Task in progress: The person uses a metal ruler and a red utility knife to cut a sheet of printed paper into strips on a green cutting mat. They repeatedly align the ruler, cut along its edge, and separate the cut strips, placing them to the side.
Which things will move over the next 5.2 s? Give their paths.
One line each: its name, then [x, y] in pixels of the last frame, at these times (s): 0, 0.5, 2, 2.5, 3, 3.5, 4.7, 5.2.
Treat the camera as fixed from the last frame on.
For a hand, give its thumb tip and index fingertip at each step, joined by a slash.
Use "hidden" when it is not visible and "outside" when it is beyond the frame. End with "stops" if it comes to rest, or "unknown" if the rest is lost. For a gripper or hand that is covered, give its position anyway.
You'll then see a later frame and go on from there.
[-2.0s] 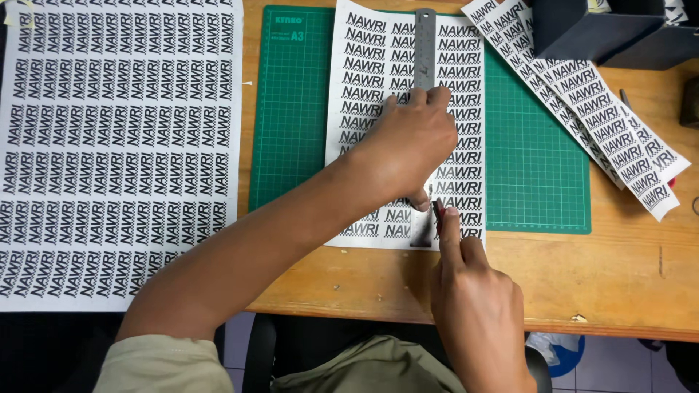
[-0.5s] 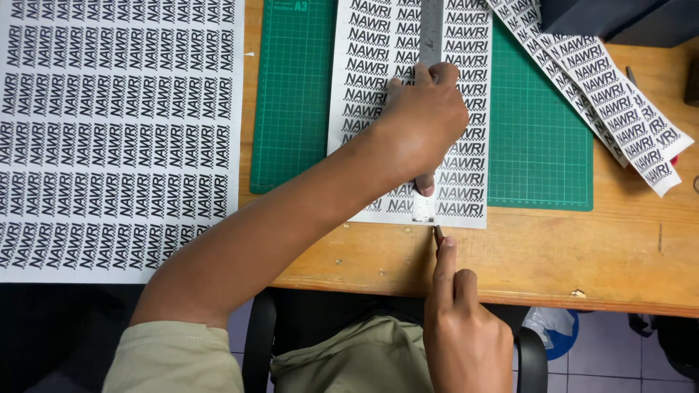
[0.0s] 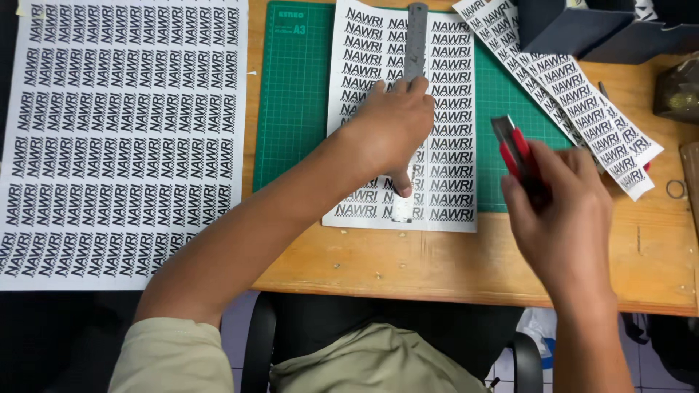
metal ruler: [410, 112] [399, 99] [400, 97] [409, 91] [409, 91] [409, 91] [419, 94] [418, 94]
red utility knife: [520, 160] [515, 86] [531, 89] stops
printed paper sheet: [395, 116] [391, 119] [375, 119] [385, 125] stops
printed paper strip: [451, 122] [451, 122] [452, 129] [452, 76] [455, 76] [455, 77] [538, 73] [553, 85]
left hand: [405, 199]/[422, 110] [421, 100]/[417, 71] [416, 73]/[420, 57] [439, 64]/[418, 90] [438, 65]/[419, 89] [441, 68]/[420, 92] [458, 107]/[454, 96] [457, 104]/[451, 97]
right hand: [511, 180]/[518, 155] [485, 104]/[510, 70] [459, 104]/[484, 63] [452, 95]/[448, 90] [454, 93]/[449, 90] [458, 88]/[460, 79] [535, 96]/[520, 67] [526, 93]/[529, 63]

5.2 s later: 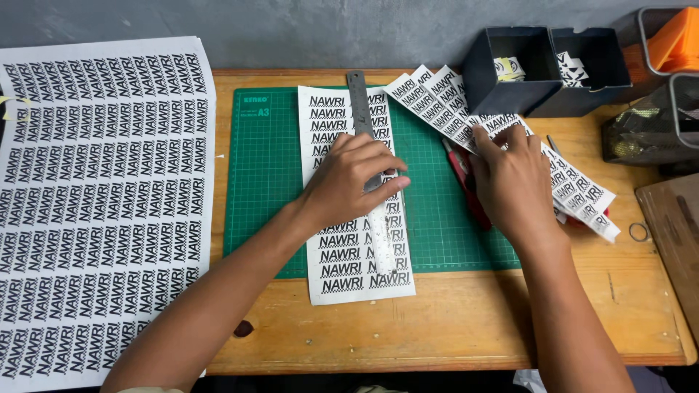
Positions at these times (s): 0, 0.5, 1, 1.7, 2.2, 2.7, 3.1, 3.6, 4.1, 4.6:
metal ruler: [370, 172] [371, 174] [375, 170] [387, 171] [362, 176] [364, 176] [363, 175] [368, 179] stops
red utility knife: [466, 182] [466, 182] [471, 169] [443, 168] [441, 167] [434, 172] [428, 171] [422, 175] [431, 172] [426, 178]
printed paper sheet: [354, 193] [354, 193] [355, 195] [369, 199] [373, 199] [373, 199] [372, 198] [379, 201] stops
printed paper strip: [497, 153] [497, 149] [482, 148] stops
left hand: [406, 180]/[403, 172] [381, 170]/[400, 167] [384, 174]/[362, 114] [393, 172]/[365, 121] [369, 183]/[350, 126] [373, 202]/[350, 127] [374, 198]/[350, 125] [378, 204]/[355, 128] [378, 209]/[353, 131] [375, 214]/[349, 136]
right hand: [476, 158]/[476, 131] [467, 150]/[485, 134] [460, 187]/[479, 157] [430, 185]/[428, 164] [430, 175]/[430, 167] [414, 179]/[414, 161] [408, 187]/[412, 166] [414, 185]/[412, 150] [416, 181]/[411, 148] [415, 191]/[409, 150]

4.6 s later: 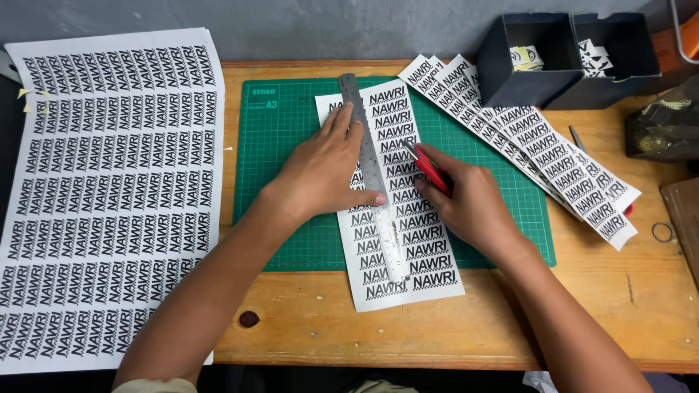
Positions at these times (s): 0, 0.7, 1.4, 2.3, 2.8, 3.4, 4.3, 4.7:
metal ruler: [374, 177] [373, 172] [374, 157] [370, 172] [370, 175] stops
red utility knife: [431, 171] [426, 171] [418, 172] [417, 172] [415, 170] [418, 174] [418, 176] [411, 184]
printed paper sheet: [387, 193] [388, 194] [382, 187] [378, 186] stops
left hand: [382, 208]/[356, 128] [381, 201]/[358, 121] [385, 187]/[367, 106] [379, 199]/[369, 113] [379, 205]/[368, 120] [377, 210]/[368, 127] stops
right hand: [423, 186]/[418, 144] [423, 189]/[417, 147] [423, 188]/[420, 149] [421, 187]/[414, 151] [422, 188]/[415, 149] [422, 193]/[415, 151] [421, 194]/[414, 153] [411, 201]/[406, 153]

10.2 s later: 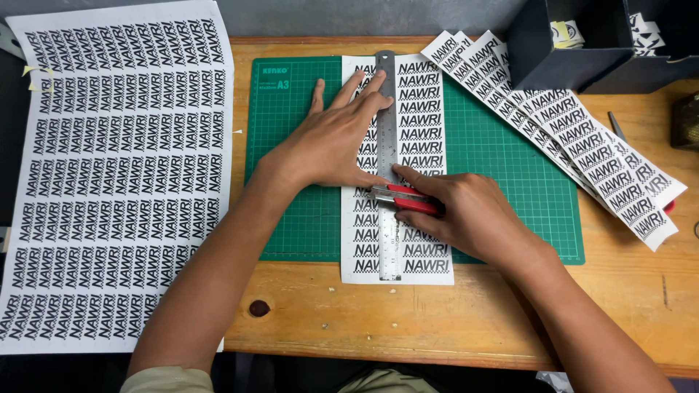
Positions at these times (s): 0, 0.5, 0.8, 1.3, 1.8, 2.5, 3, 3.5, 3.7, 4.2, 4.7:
red utility knife: [411, 200] [410, 200] [410, 200] [411, 201] [411, 198] [412, 198] [427, 179] [420, 78] [414, 74] [410, 69] [405, 70]
left hand: [387, 191]/[388, 105] [385, 190]/[389, 105] [385, 190]/[388, 106] [389, 191]/[390, 110] [385, 188]/[390, 105] [388, 181]/[388, 109] [402, 184]/[390, 108] [401, 169]/[389, 103] [398, 165]/[392, 101] [395, 169]/[394, 100] [391, 169]/[392, 99]
right hand: [402, 219]/[395, 167] [402, 219]/[394, 165] [401, 219]/[395, 166] [403, 219]/[395, 166] [403, 217]/[395, 166] [404, 218]/[400, 167] [411, 202]/[406, 160] [418, 100]/[420, 64] [417, 95]/[416, 69] [416, 85]/[408, 68] [414, 93]/[411, 63]

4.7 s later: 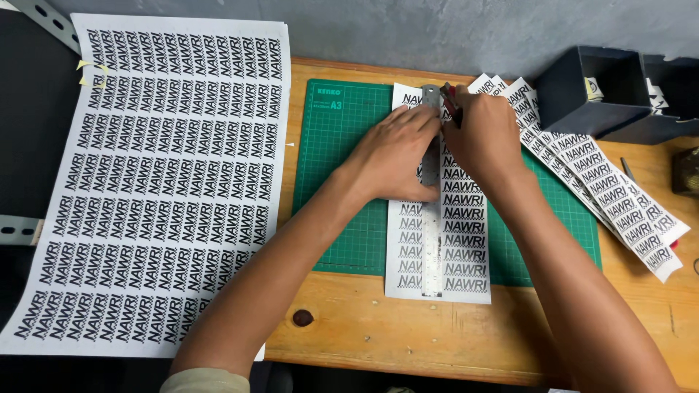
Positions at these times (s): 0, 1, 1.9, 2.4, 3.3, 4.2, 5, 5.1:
red utility knife: [451, 105] [450, 104] [455, 121] [456, 123] [452, 123] [453, 172] [453, 214] [453, 221]
left hand: [437, 193]/[441, 130] [436, 191]/[440, 131] [434, 192]/[441, 128] [439, 229]/[438, 138] [433, 227]/[440, 136] stops
right hand: [458, 125]/[456, 99] [457, 124]/[455, 96] [462, 139]/[453, 123] [462, 139]/[453, 124] [467, 142]/[461, 136] [464, 196]/[457, 174] [460, 240]/[452, 195] [459, 245]/[455, 200]

